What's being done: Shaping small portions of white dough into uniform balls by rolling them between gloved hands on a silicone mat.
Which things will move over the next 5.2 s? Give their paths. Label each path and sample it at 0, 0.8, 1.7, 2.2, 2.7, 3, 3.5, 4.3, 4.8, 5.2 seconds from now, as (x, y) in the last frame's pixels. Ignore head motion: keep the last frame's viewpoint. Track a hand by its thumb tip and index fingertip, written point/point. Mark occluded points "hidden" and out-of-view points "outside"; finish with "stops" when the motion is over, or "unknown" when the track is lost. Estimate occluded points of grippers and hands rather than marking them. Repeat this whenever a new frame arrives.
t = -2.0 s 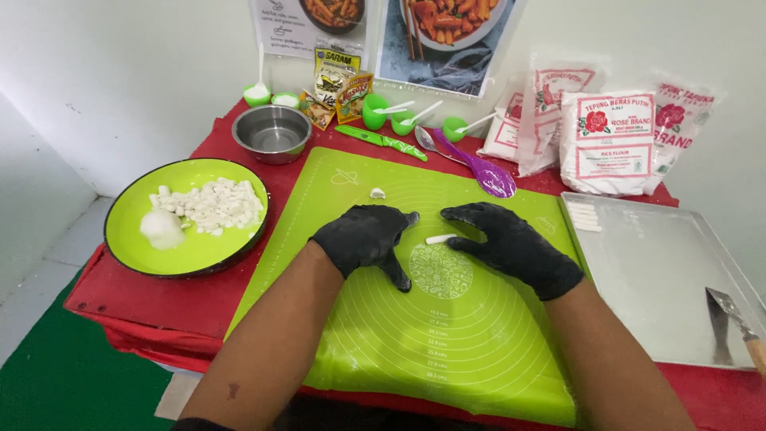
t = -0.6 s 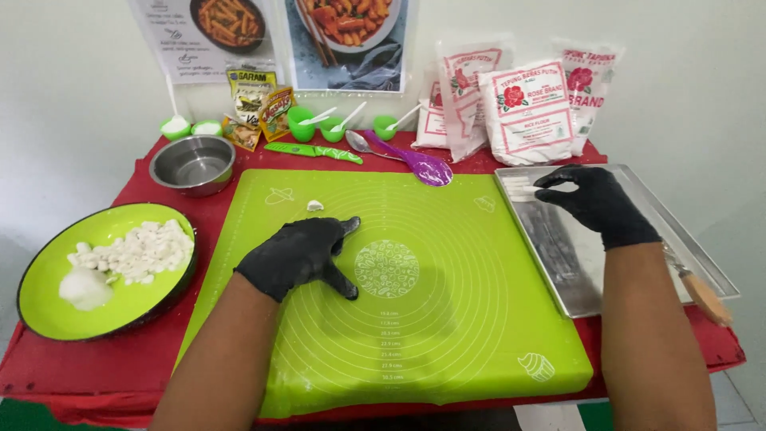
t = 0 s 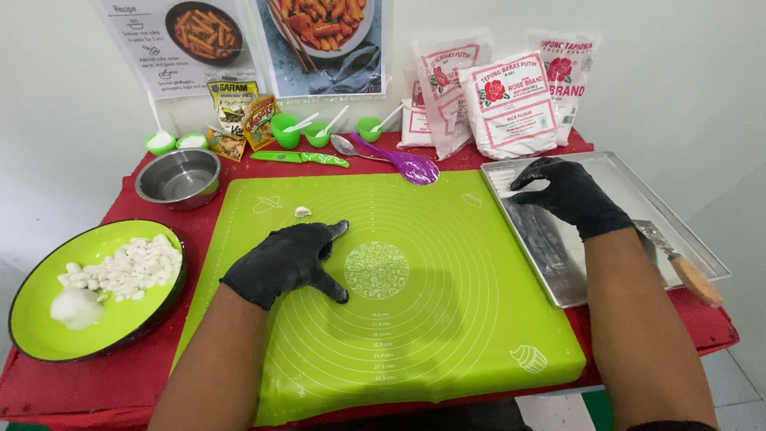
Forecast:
left hand: (351, 304)/(348, 233) (348, 303)/(346, 232) (349, 303)/(346, 232) (344, 303)/(347, 224) (342, 304)/(347, 224) (349, 305)/(345, 235) (350, 303)/(345, 233) (351, 302)/(346, 239) (348, 305)/(345, 238) (362, 281)/(348, 228)
right hand: (514, 201)/(516, 190) (514, 203)/(516, 192) (522, 204)/(525, 186) (535, 211)/(538, 198) (530, 206)/(531, 194) (521, 200)/(528, 191) (523, 200)/(530, 193) (526, 191)/(534, 182) (534, 189)/(541, 182) (533, 187)/(539, 181)

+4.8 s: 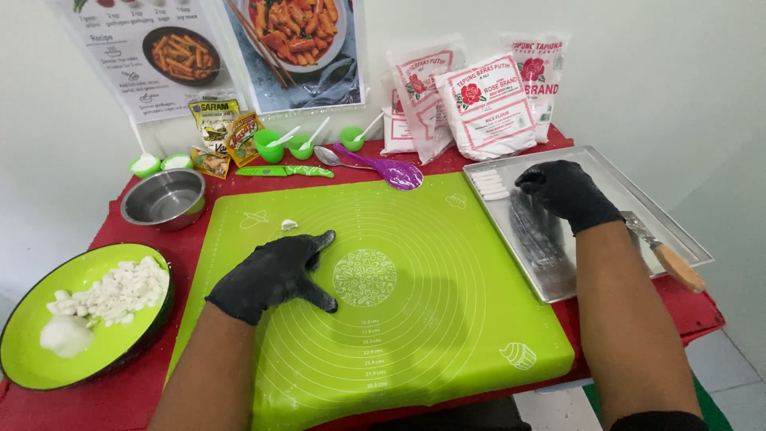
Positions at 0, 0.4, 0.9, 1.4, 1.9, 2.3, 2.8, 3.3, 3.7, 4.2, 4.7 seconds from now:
small white dough lump: (288, 224) (288, 224) hidden hidden hidden hidden (305, 208) (314, 216) (322, 224) hidden hidden
left hand: (337, 310)/(331, 245) (349, 286)/(334, 235) (332, 228)/(326, 193) (329, 216)/(309, 172) (324, 233)/(299, 189) (313, 235)/(302, 201) (317, 211)/(312, 191) (329, 214)/(314, 185) (298, 195)/(287, 184) (284, 195)/(277, 189) (292, 209)/(283, 201)
right hand: (516, 185)/(522, 177) (515, 183)/(521, 177) (538, 137)/(539, 136) (569, 116)/(555, 107) (475, 144)/(464, 127) (339, 244)/(333, 223) (320, 241)/(312, 208) (314, 225)/(313, 211) (323, 225)/(321, 216) (320, 238)/(318, 238) (320, 243)/(319, 246)

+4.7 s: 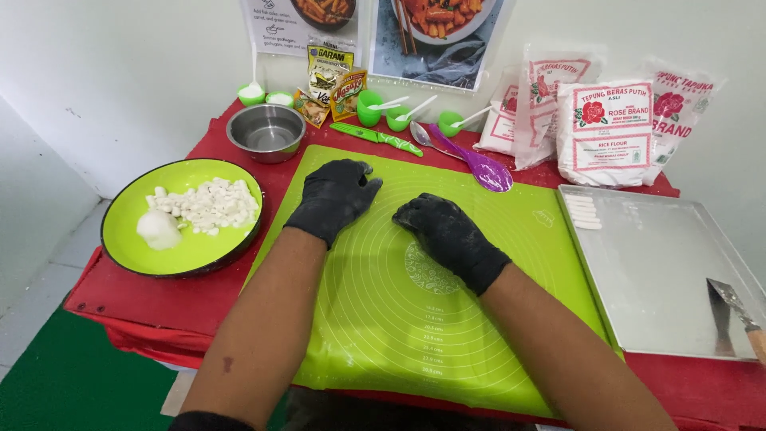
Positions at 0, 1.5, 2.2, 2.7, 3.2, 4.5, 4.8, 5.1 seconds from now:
small white dough lump: hidden (407, 234) (410, 221) (411, 212) (413, 216) hidden hidden (391, 262)
right hand: (401, 222)/(397, 224) (411, 235)/(406, 231) (395, 247)/(396, 244) (411, 214)/(405, 208) (411, 218)/(408, 209) (395, 230)/(396, 227) (382, 253)/(383, 252) (382, 267)/(383, 262)

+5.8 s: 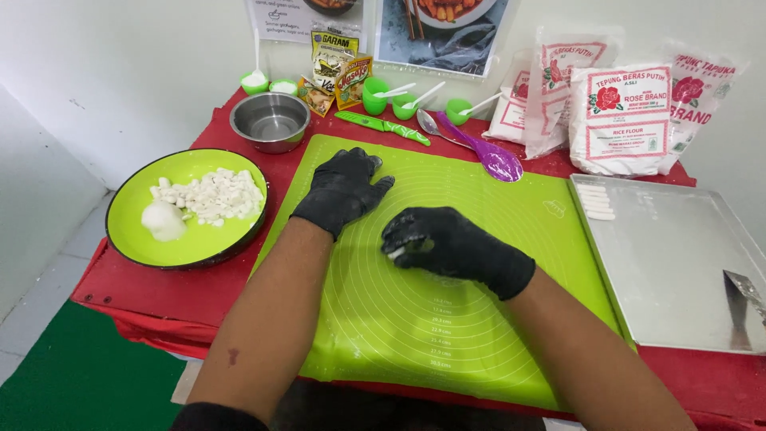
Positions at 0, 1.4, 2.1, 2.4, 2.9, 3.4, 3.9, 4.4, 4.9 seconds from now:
small white dough lump: (396, 253) (433, 179) (421, 192) (416, 197) (401, 220) (397, 262) (417, 195) (423, 205) (369, 115)
left hand: (392, 177)/(380, 157) (427, 172)/(436, 171) (433, 181)/(431, 162) (399, 144)/(394, 137) (378, 163)/(372, 149) (381, 163)/(373, 150) (404, 159)/(411, 154) (420, 209)/(423, 199) (381, 120)/(372, 100)
right hand: (385, 264)/(384, 250) (427, 182)/(432, 163) (430, 181)/(431, 162) (413, 201)/(412, 188) (400, 221)/(397, 214) (385, 270)/(389, 261) (414, 203)/(414, 185) (413, 214)/(423, 195) (408, 222)/(412, 187)

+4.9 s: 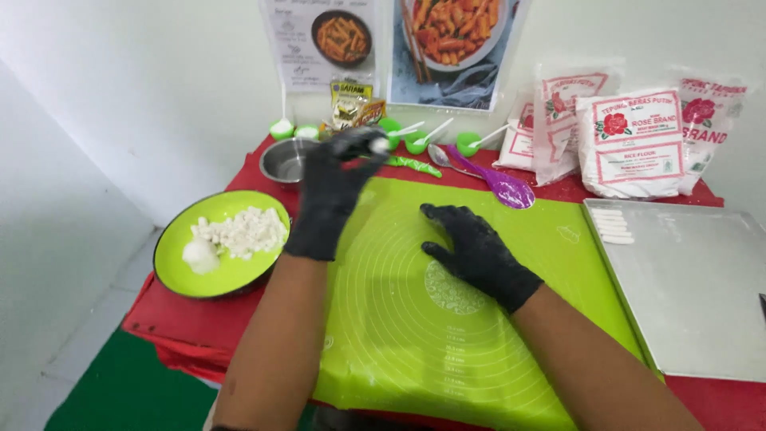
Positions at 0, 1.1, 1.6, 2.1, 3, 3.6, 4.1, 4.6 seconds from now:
small white dough lump: (379, 146) (285, 147) hidden hidden (433, 161) hidden hidden hidden
left hand: (390, 151)/(382, 133) (282, 150)/(281, 138) (290, 152)/(286, 139) (292, 153)/(287, 138) (424, 168)/(433, 157) (417, 155)/(471, 151) (379, 159)/(436, 147) (421, 187)/(454, 168)
right hand: (420, 244)/(423, 210) (427, 243)/(423, 215) (426, 242)/(423, 217) (424, 242)/(422, 220) (436, 210)/(458, 155) (386, 254)/(386, 214) (367, 288)/(373, 222) (460, 215)/(488, 195)

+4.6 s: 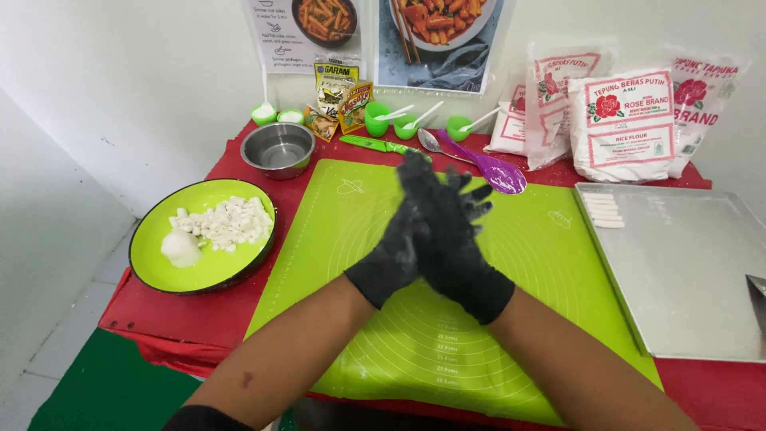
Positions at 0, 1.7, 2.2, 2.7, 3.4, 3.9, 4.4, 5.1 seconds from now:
left hand: (409, 183)/(444, 162) (349, 149)/(420, 131) (422, 217)/(421, 185) (358, 157)/(431, 140) (383, 159)/(432, 158) (444, 220)/(473, 209) (346, 148)/(411, 139) (410, 174)/(452, 169)
right hand: (451, 210)/(479, 189) (356, 306)/(347, 256) (437, 232)/(457, 193) (351, 297)/(344, 250) (422, 215)/(438, 162) (465, 202)/(467, 173) (361, 277)/(362, 205) (353, 328)/(333, 291)

